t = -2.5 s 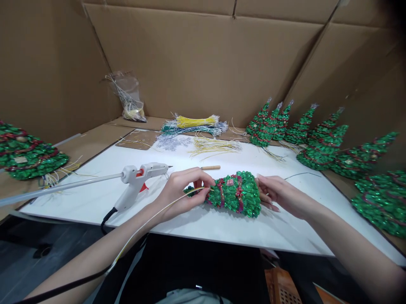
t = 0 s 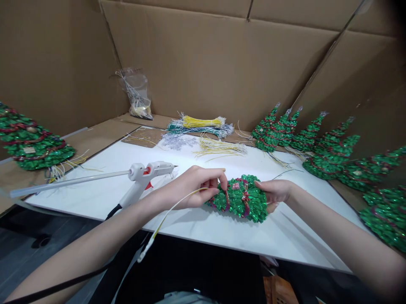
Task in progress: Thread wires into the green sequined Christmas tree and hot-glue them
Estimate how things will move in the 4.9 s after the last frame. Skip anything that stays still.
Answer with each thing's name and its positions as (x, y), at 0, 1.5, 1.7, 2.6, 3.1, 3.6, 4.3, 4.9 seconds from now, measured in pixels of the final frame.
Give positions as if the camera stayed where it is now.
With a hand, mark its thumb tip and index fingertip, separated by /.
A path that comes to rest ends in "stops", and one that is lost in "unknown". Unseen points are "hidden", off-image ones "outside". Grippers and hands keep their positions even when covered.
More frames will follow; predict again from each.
green sequined Christmas tree: (237, 198) (232, 196) (231, 195) stops
yellow and white wire with LED: (173, 207) (173, 199) (175, 197) (173, 199) (185, 192) (180, 185) (182, 182) (187, 181)
left hand: (215, 191)/(225, 193) (210, 190)/(216, 192) (209, 189)/(215, 190) (209, 187)/(214, 190) (211, 189)/(217, 190) (208, 186)/(214, 185) (207, 184)/(211, 182) (213, 188)/(213, 186)
right hand: (250, 181)/(258, 209) (243, 177)/(245, 209) (243, 177)/(247, 209) (245, 176)/(243, 206) (245, 175)/(246, 206) (247, 177)/(245, 207) (244, 177)/(245, 205) (241, 179)/(253, 202)

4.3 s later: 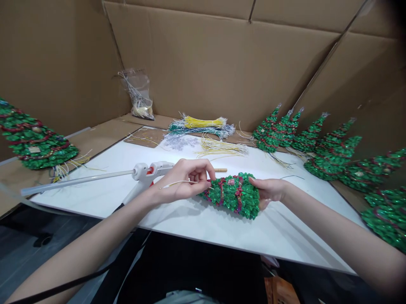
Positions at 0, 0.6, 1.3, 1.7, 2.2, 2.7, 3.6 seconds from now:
yellow and white wire with LED: (184, 182) (190, 181) (188, 179) (197, 181) (193, 180) (199, 183) (208, 185)
left hand: (209, 185)/(213, 182) (215, 188)/(215, 187) (214, 185)/(215, 183) (216, 185)/(219, 186) (212, 184)/(215, 184) (211, 187)/(215, 186) (207, 183)/(204, 183)
right hand: (246, 177)/(247, 205) (242, 179)/(254, 202) (244, 178)/(257, 204) (242, 178)/(254, 204) (249, 175)/(256, 203) (252, 173)/(251, 207) (256, 178)/(264, 201)

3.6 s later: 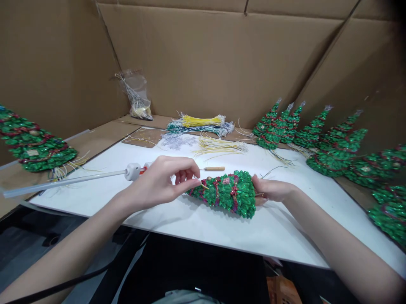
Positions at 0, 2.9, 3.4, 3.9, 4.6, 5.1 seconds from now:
yellow and white wire with LED: (202, 184) (199, 182) (211, 180) (205, 187) stops
left hand: (200, 183)/(198, 183) (175, 177)/(186, 185) (188, 182)/(197, 192) (201, 186)/(193, 192) (202, 188)/(195, 195) (202, 187)/(193, 191)
right hand: (252, 176)/(261, 200) (247, 176)/(245, 199) (249, 174)/(241, 204) (260, 214)/(250, 203) (251, 211)/(255, 203) (241, 203)/(237, 209)

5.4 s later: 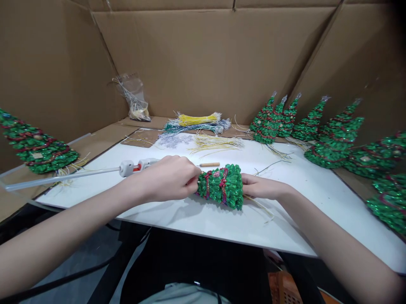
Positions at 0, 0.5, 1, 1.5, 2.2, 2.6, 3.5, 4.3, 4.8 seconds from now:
white hot glue gun: (136, 168) (136, 168) (136, 168) (136, 168) (136, 168) (136, 168) (159, 200) (169, 207) (169, 207)
left hand: (194, 180)/(186, 187) (191, 184)/(186, 187) (194, 183)/(187, 187) (197, 181)/(193, 184) (155, 205)/(156, 210) (124, 192)/(118, 191) (161, 211)/(167, 204) (166, 212)/(164, 219) (166, 214)/(160, 223)
right hand: (228, 195)/(229, 197) (228, 194)/(236, 199) (231, 197)/(240, 199) (229, 198)/(232, 200) (233, 197)/(235, 199) (231, 195)/(233, 198) (233, 196)/(240, 198) (237, 197)/(244, 196) (236, 196)/(245, 196)

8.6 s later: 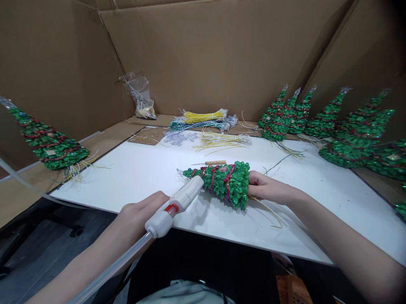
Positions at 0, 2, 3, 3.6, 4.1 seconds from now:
white hot glue gun: (173, 208) (157, 177) hidden (147, 169) (147, 169)
left hand: (168, 214)/(163, 224) (164, 187)/(163, 188) unknown
right hand: (242, 195)/(250, 197) (243, 196)/(248, 198) (237, 196)/(246, 198) (235, 191)/(242, 198) (234, 190)/(231, 194)

